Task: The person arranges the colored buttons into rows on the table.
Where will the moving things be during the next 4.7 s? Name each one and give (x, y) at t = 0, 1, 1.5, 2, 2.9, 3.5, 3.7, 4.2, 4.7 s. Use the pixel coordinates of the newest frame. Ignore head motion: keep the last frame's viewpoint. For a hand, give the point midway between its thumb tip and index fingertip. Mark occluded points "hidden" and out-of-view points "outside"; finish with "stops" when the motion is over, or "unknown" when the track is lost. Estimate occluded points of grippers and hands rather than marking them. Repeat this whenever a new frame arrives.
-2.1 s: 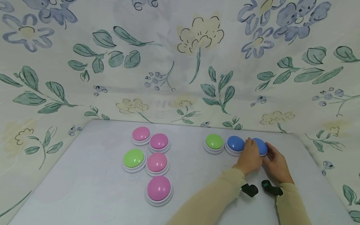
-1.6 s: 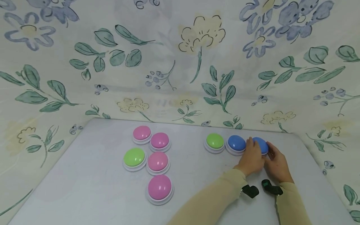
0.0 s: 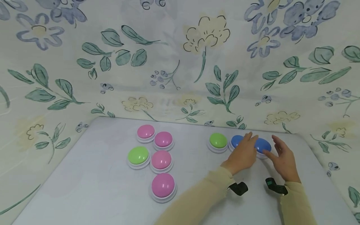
magenta-pink button with white base: (163, 187) (163, 187) (163, 187) (163, 187) (164, 186) (164, 187) (164, 185) (169, 180) (173, 170)
left hand: (245, 142) (194, 135) (162, 141) (148, 159) (148, 185) (149, 185) (150, 184) (155, 179) (160, 170)
right hand: (257, 142) (228, 140) (201, 150) (169, 168) (157, 184) (158, 183) (159, 182) (163, 177) (167, 167)

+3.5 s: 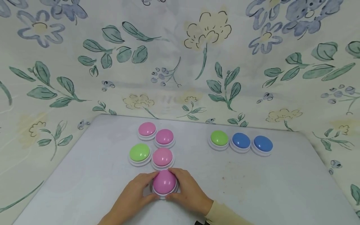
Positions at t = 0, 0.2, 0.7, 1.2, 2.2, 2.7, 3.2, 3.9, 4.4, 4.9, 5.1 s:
magenta-pink button with white base: (165, 184) (166, 183) (170, 178) (174, 167) (183, 150) (187, 143) (192, 137) (196, 136) stops
left hand: (151, 182) (152, 181) (156, 176) (161, 167) (171, 149) (175, 141) (180, 135) (183, 133) stops
right hand: (159, 180) (160, 180) (164, 175) (168, 165) (177, 148) (181, 141) (186, 136) (190, 134) stops

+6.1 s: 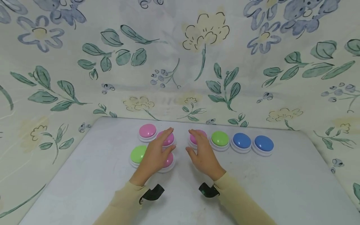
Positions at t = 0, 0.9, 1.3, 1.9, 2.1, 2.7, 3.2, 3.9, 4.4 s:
light pink button with white base: (164, 161) (164, 161) (163, 160) (164, 160) (164, 159) (164, 160) (165, 158) (172, 157) (177, 158)
left hand: (166, 137) (150, 148) (151, 152) (152, 155) (153, 156) (153, 156) (154, 155) (161, 154) (166, 155)
right hand: (178, 138) (160, 150) (159, 153) (159, 157) (158, 156) (159, 156) (159, 154) (165, 154) (171, 155)

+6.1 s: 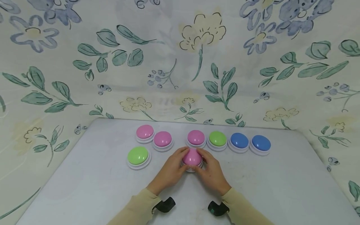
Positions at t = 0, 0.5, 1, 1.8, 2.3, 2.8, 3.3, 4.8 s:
left hand: (180, 156) (182, 155) (182, 155) (168, 142) (159, 136) (152, 134) (150, 134) (150, 138)
right hand: (186, 156) (187, 156) (187, 156) (179, 150) (165, 144) (159, 139) stops

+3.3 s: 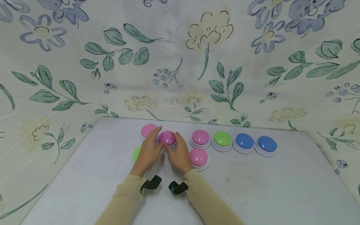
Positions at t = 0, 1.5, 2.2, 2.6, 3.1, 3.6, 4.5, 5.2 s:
magenta-pink button with white base: (167, 140) (167, 140) (167, 137) (168, 135) (175, 133) (183, 136) (199, 145) (211, 151)
left hand: (154, 133) (155, 137) (155, 134) (157, 133) (163, 132) (171, 135) (186, 144) (199, 149)
right hand: (161, 138) (163, 139) (163, 135) (165, 133) (170, 132) (179, 135) (193, 145) (206, 151)

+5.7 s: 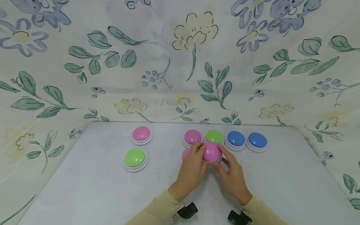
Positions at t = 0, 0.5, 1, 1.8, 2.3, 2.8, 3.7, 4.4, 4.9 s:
magenta-pink button with white base: (212, 153) (217, 155) (218, 156) (218, 158) (217, 158) stops
left hand: (199, 151) (204, 152) (205, 153) (204, 156) (204, 157) (203, 155) (182, 144) (156, 143) (136, 147)
right hand: (205, 153) (210, 154) (212, 155) (211, 157) (210, 157) (210, 156) (206, 154) (179, 151) (159, 149)

